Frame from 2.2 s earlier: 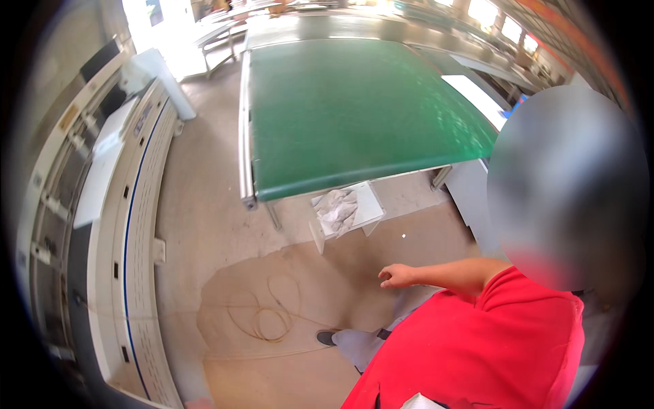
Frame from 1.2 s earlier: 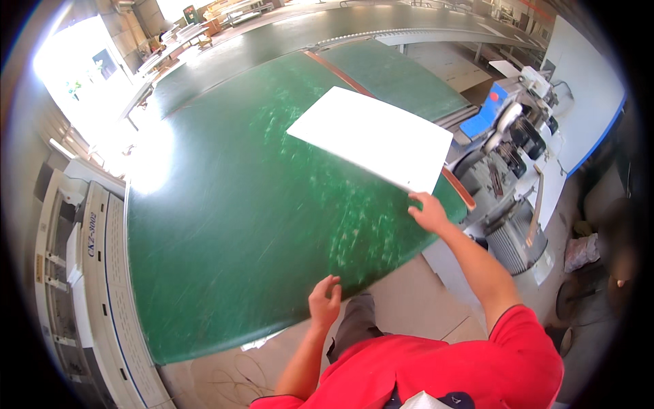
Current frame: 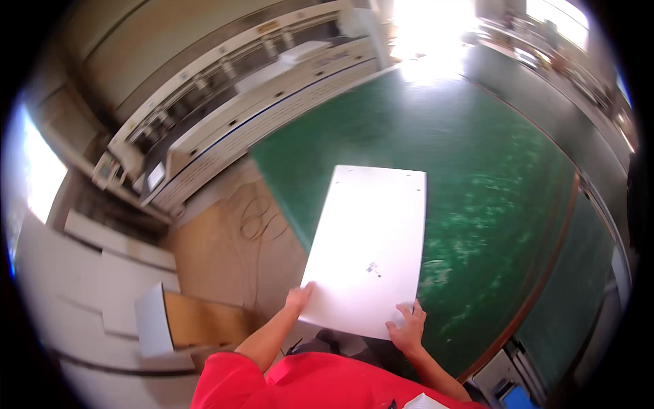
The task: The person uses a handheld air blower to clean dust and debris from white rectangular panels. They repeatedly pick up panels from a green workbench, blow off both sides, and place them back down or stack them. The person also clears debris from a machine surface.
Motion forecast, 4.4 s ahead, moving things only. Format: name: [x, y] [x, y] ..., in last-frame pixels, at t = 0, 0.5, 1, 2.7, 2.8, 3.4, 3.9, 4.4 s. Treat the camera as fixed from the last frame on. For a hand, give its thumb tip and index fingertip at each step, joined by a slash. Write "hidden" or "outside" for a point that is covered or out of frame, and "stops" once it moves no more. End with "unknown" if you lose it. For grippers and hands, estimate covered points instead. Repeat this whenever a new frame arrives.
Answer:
large white rectangular panel: [370, 248] [223, 287] [158, 331] hidden hidden [153, 312] stops
black and blue air blow gun with hose: hidden hidden hidden hidden hidden [224, 96] [182, 221] [346, 295]
left hand: [314, 282]/[303, 295] [221, 331]/[234, 340] [181, 369]/[194, 372] [203, 151]/[203, 149] [205, 139]/[204, 140] [205, 114]/[210, 111] [198, 187]/[202, 198] [396, 195]/[411, 184]
right hand: [393, 323]/[403, 306] [301, 318]/[306, 296] [204, 321]/[203, 313] [239, 196]/[245, 198] [229, 194]/[236, 198] [221, 137]/[227, 140] [177, 223]/[190, 222] [354, 283]/[343, 287]

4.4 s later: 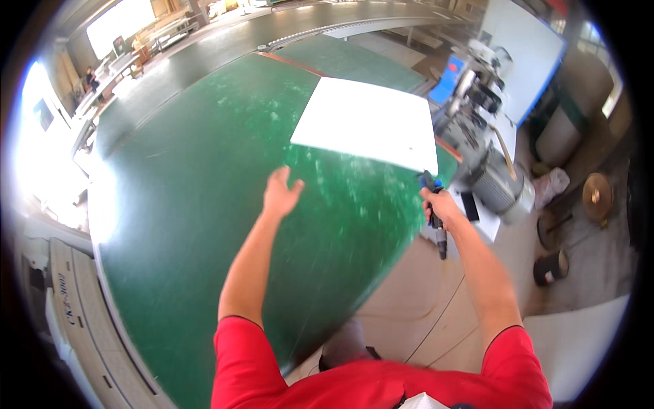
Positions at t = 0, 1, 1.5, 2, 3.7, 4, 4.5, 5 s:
large white squarish panel: [368, 123] [343, 226] [383, 344] hidden hidden hidden hidden hidden
black and blue air blow gun with hose: [433, 199] [410, 175] [371, 209] [255, 371] outside outside outside outside
left hand: [301, 187]/[285, 171] [345, 323]/[324, 330] [407, 404]/[385, 388] unknown
right hand: [419, 198]/[423, 211] [404, 179]/[406, 180] [366, 217]/[354, 216] [257, 387]/[229, 374] outside outside outside outside

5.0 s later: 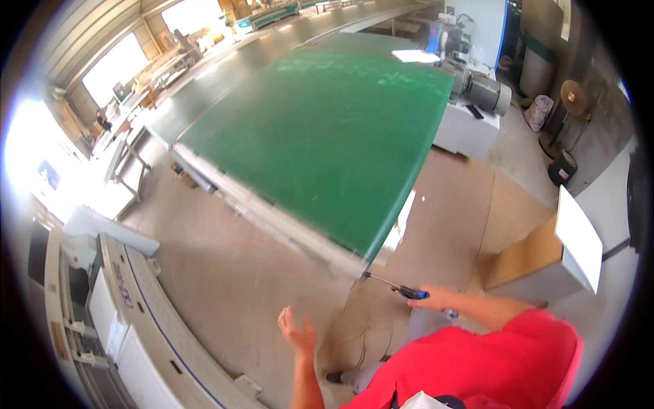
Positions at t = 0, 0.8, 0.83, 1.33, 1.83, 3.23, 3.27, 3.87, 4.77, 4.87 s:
small white drilled panel: [415, 56] [415, 56] [415, 56] [398, 60] [435, 86] [589, 247] [588, 252] [592, 256] stops
black and blue air blow gun with hose: [413, 293] [490, 156] [488, 151] [489, 131] [466, 109] [537, 259] [538, 259] [546, 169] [478, 98] [474, 97]
left hand: [305, 318]/[289, 307] [389, 90]/[379, 84] [389, 86]/[379, 80] [382, 63]/[369, 60] [418, 90]/[407, 82] [580, 229]/[577, 228] [579, 232]/[576, 230] [469, 105]/[468, 102] [405, 86]/[400, 84] [406, 87]/[401, 86]
right hand: [408, 303]/[412, 302] [485, 157]/[483, 159] [484, 153]/[482, 155] [483, 130]/[483, 134] [456, 107]/[457, 110] [539, 251]/[533, 253] [540, 251]/[533, 253] [543, 166]/[538, 169] [475, 98]/[474, 101] [472, 98]/[470, 101]

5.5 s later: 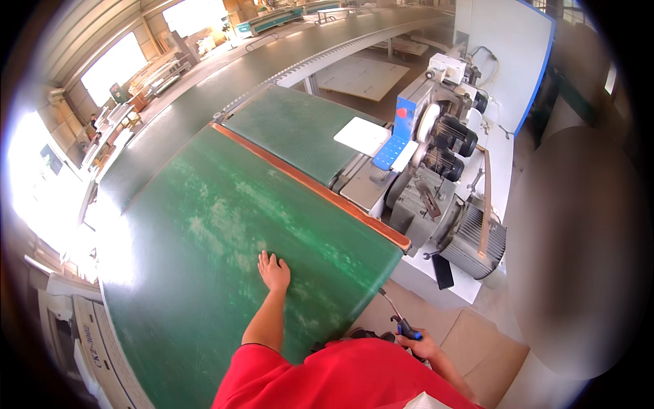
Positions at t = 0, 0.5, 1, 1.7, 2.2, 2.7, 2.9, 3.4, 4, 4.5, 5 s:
small white drilled panel: [370, 140] [370, 140] [300, 166] [333, 201] [401, 259] [468, 364] [488, 394] hidden outside outside hidden
black and blue air blow gun with hose: [407, 330] [412, 327] [398, 316] [396, 308] [403, 304] outside outside outside outside outside outside
left hand: [281, 261]/[273, 255] [304, 209]/[293, 199] [324, 214]/[313, 203] [333, 219]/[319, 196] [350, 289]/[337, 276] [405, 289]/[412, 292] [440, 319]/[449, 317] outside outside outside [396, 393]/[398, 380]
right hand: [398, 338]/[397, 335] [400, 332]/[401, 330] [383, 324]/[389, 330] [387, 309]/[388, 317] [387, 304]/[393, 304] outside outside outside outside outside outside

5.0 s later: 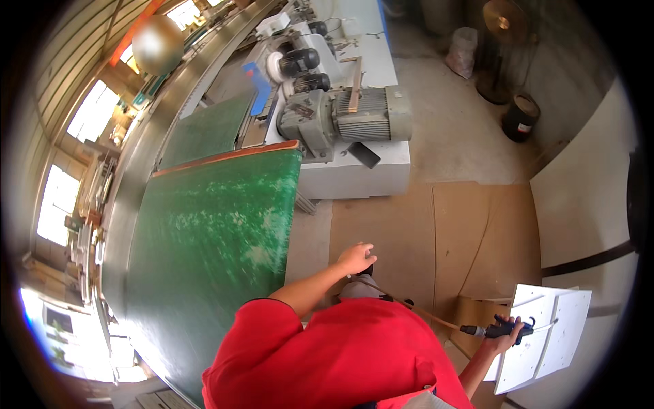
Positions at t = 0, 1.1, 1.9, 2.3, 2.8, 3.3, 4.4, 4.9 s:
black and blue air blow gun with hose: [508, 329] [308, 187] [318, 185] [311, 189] [310, 190] [309, 185] [315, 188] [315, 189]
left hand: [375, 257]/[370, 247] [242, 199]/[236, 200] [237, 199]/[230, 203] stops
right hand: [522, 324]/[517, 317] [311, 186]/[316, 200] [319, 183]/[324, 198] [312, 188]/[319, 201] [310, 189]/[317, 203] [311, 185]/[318, 198] [316, 186]/[323, 200] [317, 188]/[323, 202]

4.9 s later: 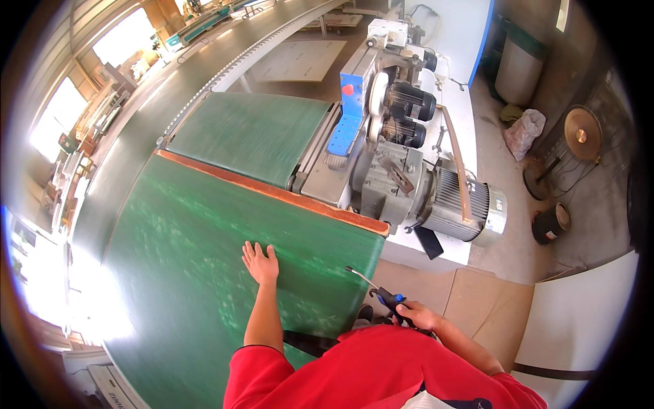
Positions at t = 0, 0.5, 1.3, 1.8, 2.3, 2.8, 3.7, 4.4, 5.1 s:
small white drilled panel: hidden hidden [331, 140] [332, 166] [348, 217] [373, 274] [510, 377] outside outside
black and blue air blow gun with hose: [391, 302] [393, 302] [398, 302] [418, 293] [401, 247] [418, 286] outside outside outside
right hand: [398, 305]/[395, 318] [398, 304]/[395, 318] [403, 305]/[400, 316] [418, 300]/[412, 311] [392, 260]/[394, 260] [402, 304]/[403, 294] outside outside outside

